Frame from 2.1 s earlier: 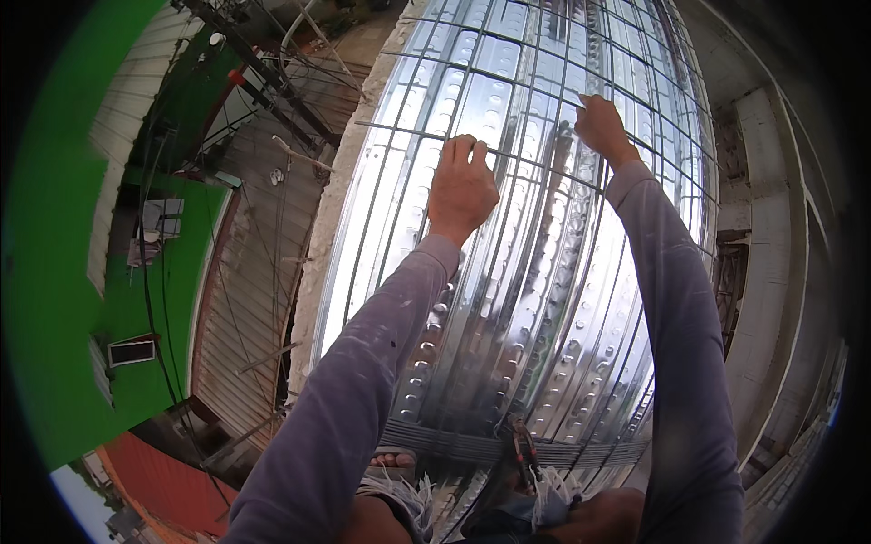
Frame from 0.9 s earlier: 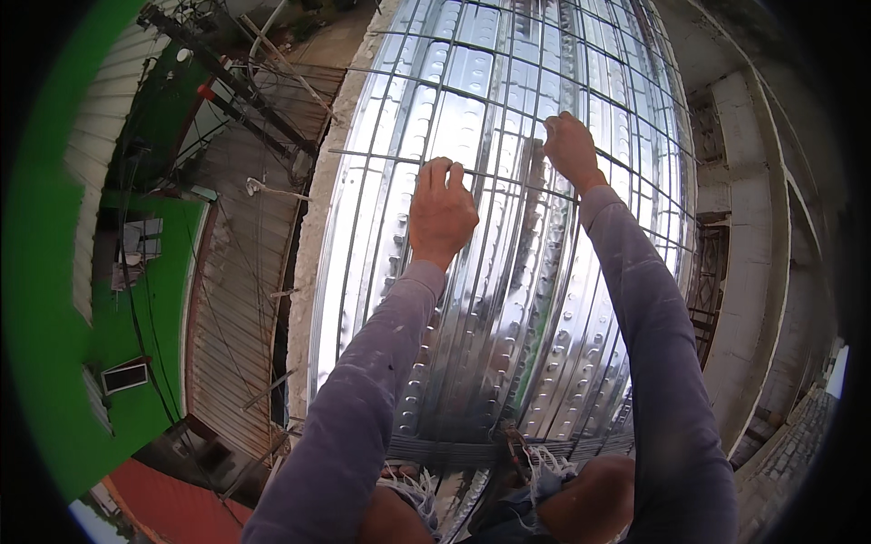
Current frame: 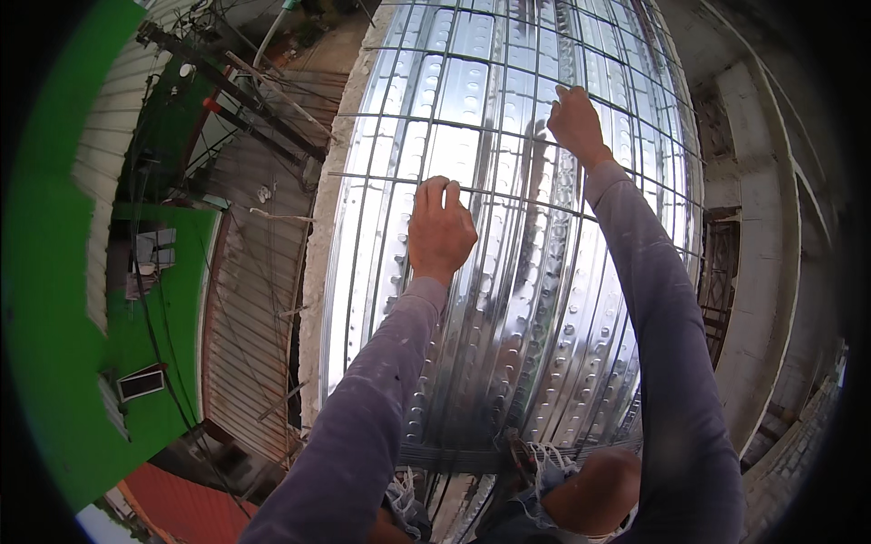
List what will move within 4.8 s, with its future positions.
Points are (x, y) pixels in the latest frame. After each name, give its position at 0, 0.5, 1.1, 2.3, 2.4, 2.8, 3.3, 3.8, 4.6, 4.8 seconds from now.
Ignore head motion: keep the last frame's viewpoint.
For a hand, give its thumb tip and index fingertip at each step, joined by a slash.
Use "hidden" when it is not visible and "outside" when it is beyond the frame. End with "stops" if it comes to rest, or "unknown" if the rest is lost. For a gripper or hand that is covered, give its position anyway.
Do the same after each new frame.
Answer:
pliers with red handles: (521, 458) (521, 458) (521, 458) (521, 458) (521, 458) (521, 458) (521, 458) (521, 458) (540, 458) (567, 470)
thin steel rebar rod: (497, 194) (496, 197) (507, 200) (497, 202) (499, 200) (499, 194) (509, 190) (575, 195) hidden hidden
thin steel rebar rod: (506, 133) (506, 133) (506, 133) (503, 138) (504, 137) (502, 120) (533, 134) stops
left hand: (458, 206)/(456, 187) (460, 208)/(458, 188) (460, 205)/(461, 187) (461, 211)/(458, 193) (461, 211)/(458, 191) (462, 207)/(458, 187) (461, 203)/(457, 187) (462, 200)/(456, 167) (416, 433)/(421, 423) (431, 435)/(432, 426)
right hand: (554, 102)/(556, 97) (545, 73)/(552, 82) (549, 81)/(552, 82) (547, 148)/(547, 147) (549, 148)/(551, 152) (559, 137)/(559, 142) (551, 137)/(548, 118) (562, 430)/(559, 420) (542, 461)/(545, 455) (574, 474)/(575, 477)

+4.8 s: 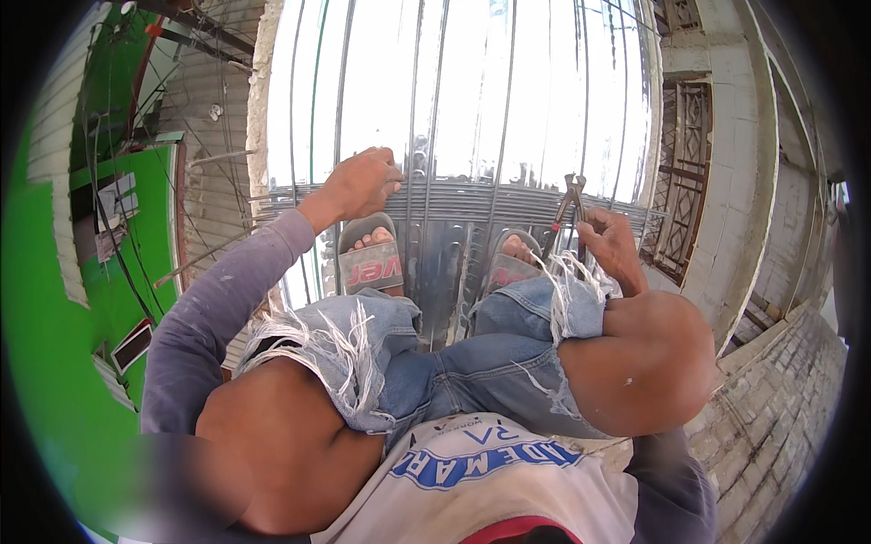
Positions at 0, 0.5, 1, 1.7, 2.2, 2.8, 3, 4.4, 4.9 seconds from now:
pliers with red handles: (570, 208) (610, 251) hidden hidden hidden hidden hidden hidden hidden
thin steel rebar rod: (456, 184) (467, 171) (466, 170) (469, 165) (464, 93) (467, 29) (452, 10) (461, 20) (460, 18)
left hand: (395, 184)/(397, 179) (390, 163)/(389, 164) (385, 161)/(384, 159) (388, 157)/(386, 152) (392, 79)/(390, 78) (371, 28)/(372, 27) (359, 10)/(364, 6) (344, 42)/(342, 31) (374, 193)/(369, 190)
right hand: (580, 226)/(583, 234) (625, 268)/(625, 280) (591, 336)/(596, 342) (566, 194)/(561, 182) (564, 140)/(561, 128) (612, 81)/(614, 61) (606, 58)/(606, 30) (603, 66)/(604, 56) (596, 188)/(591, 185)

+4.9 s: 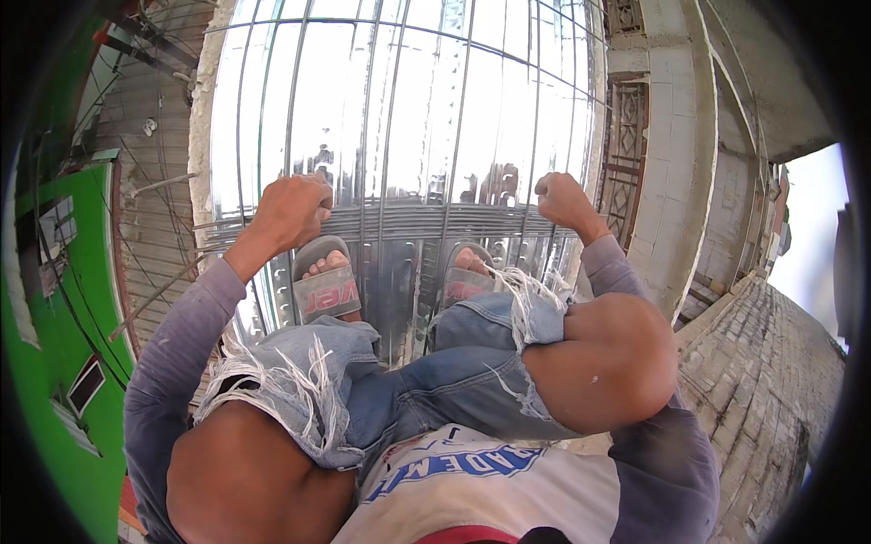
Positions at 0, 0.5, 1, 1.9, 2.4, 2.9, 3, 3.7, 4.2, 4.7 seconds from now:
thin steel rebar rod: (422, 30) (422, 30) (422, 30) (458, 25) (412, 21) stops
thin steel rebar rod: (422, 207) (417, 202) (393, 103) (445, 97) (418, 95) (404, 97) (398, 94) (401, 107) stops
thin steel rebar rod: hidden hidden hidden hidden hidden hidden hidden hidden (398, 207) (406, 180)
left hand: (325, 213)/(320, 210) (333, 209)/(330, 203) (319, 103)/(320, 98) (312, 95)/(314, 89) (313, 96)/(317, 89) (291, 94)/(290, 78) (281, 99)/(281, 87) (285, 159)/(284, 150) (270, 219)/(272, 214) (255, 176)/(260, 169)
right hand: (544, 197)/(539, 194) (541, 211)/(540, 210) (543, 142)/(543, 140) (543, 61)/(546, 63) (545, 70)/(544, 73) (543, 125)/(538, 118) (544, 126)/(539, 124) (549, 178)/(546, 175) (537, 217)/(533, 211) (538, 189)/(534, 191)

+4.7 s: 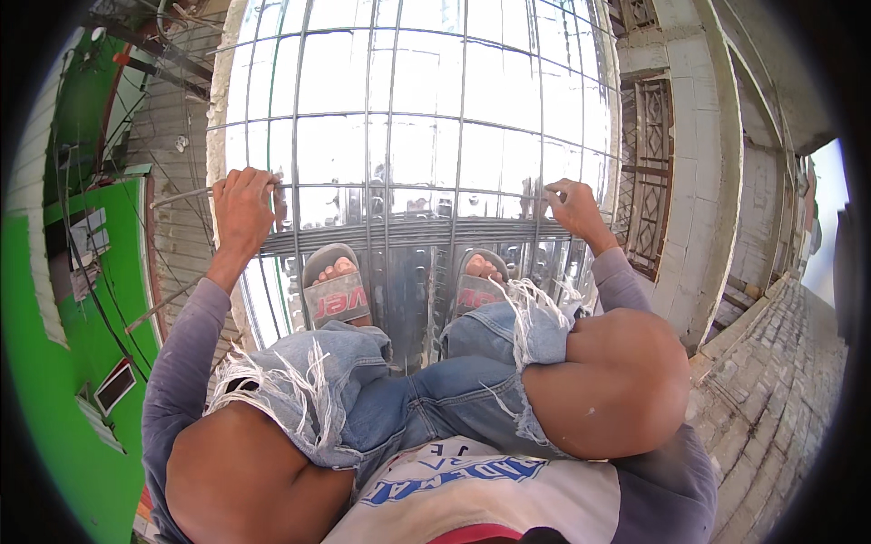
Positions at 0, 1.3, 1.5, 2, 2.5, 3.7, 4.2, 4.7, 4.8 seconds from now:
thin steel rebar rod: (415, 188) (382, 196) (385, 197) (395, 192) (398, 194) hidden hidden hidden hidden
left hand: (268, 187)/(273, 180) (273, 205)/(273, 199) (277, 207)/(275, 197) (291, 207)/(295, 194) (275, 204)/(276, 193) (334, 161)/(307, 121) unknown
right hand: (554, 193)/(551, 195) (554, 208)/(549, 204) (554, 208)/(551, 205) (567, 208)/(563, 202) (564, 208)/(560, 200) (481, 183)/(494, 144) unknown

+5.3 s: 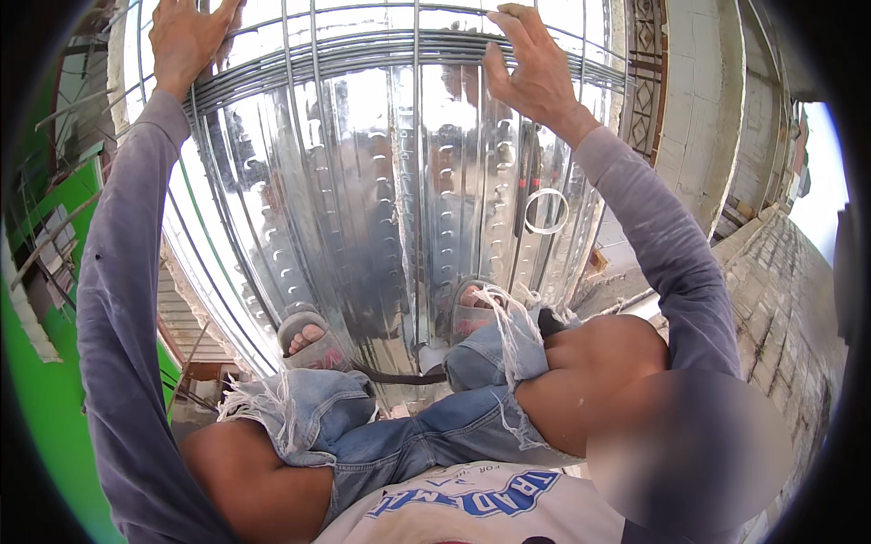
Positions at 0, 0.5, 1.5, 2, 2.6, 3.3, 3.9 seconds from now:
small white ring coil: (546, 211) (555, 231) hidden hidden hidden hidden hidden
thin steel rebar rod: hidden hidden (394, 56) (389, 65) (394, 92) (388, 136) (389, 194)
left hand: outside outside (278, 120)/(260, 70) (278, 137)/(266, 90) (273, 142)/(272, 122) (277, 168)/(276, 162) (282, 223)/(283, 216)
right hand: (492, 48)/(495, 22) (569, 226)/(569, 222) (478, 77)/(498, 40) (488, 90)/(498, 63) (487, 100)/(496, 90) (482, 138)/(492, 133) (475, 188)/(485, 185)

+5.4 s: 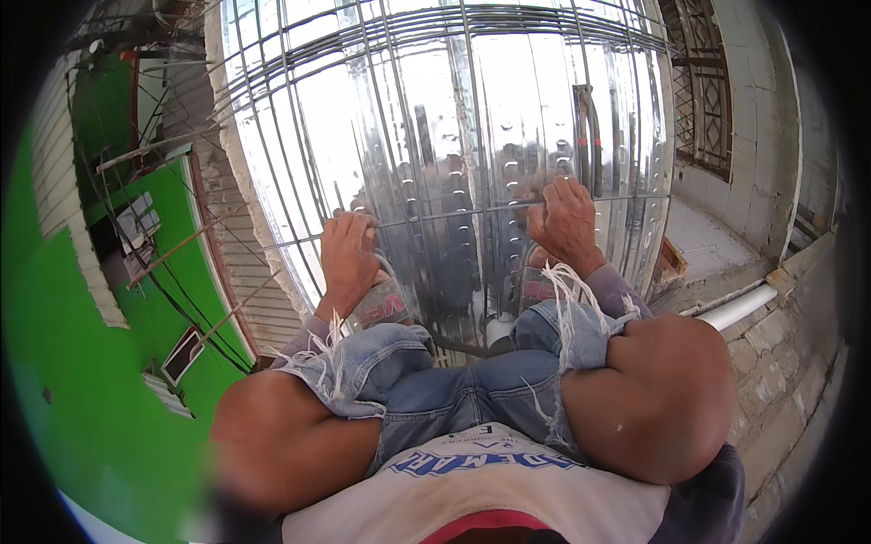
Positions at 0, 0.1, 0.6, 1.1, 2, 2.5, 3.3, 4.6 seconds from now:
pliers with red handles: (587, 133) (587, 133) (587, 133) (587, 133) (587, 133) (575, 130) (672, 126) (623, 106)
thin steel rebar rod: (456, 214) (451, 213) (431, 224) (432, 225) (484, 230) stops
left hand: (369, 232)/(373, 225) (369, 233)/(371, 227) (387, 238)/(379, 231) (395, 256)/(391, 234) (377, 228)/(378, 220) (410, 105)/(416, 100) (520, 59)/(525, 44) (516, 78)/(498, 63)
right hand: (542, 207)/(546, 200) (542, 211)/(545, 203) (518, 213)/(518, 198) (515, 218)/(516, 193) (555, 169)/(563, 164) (578, 130)/(589, 126) (673, 130)/(684, 123) (622, 110)/(639, 90)

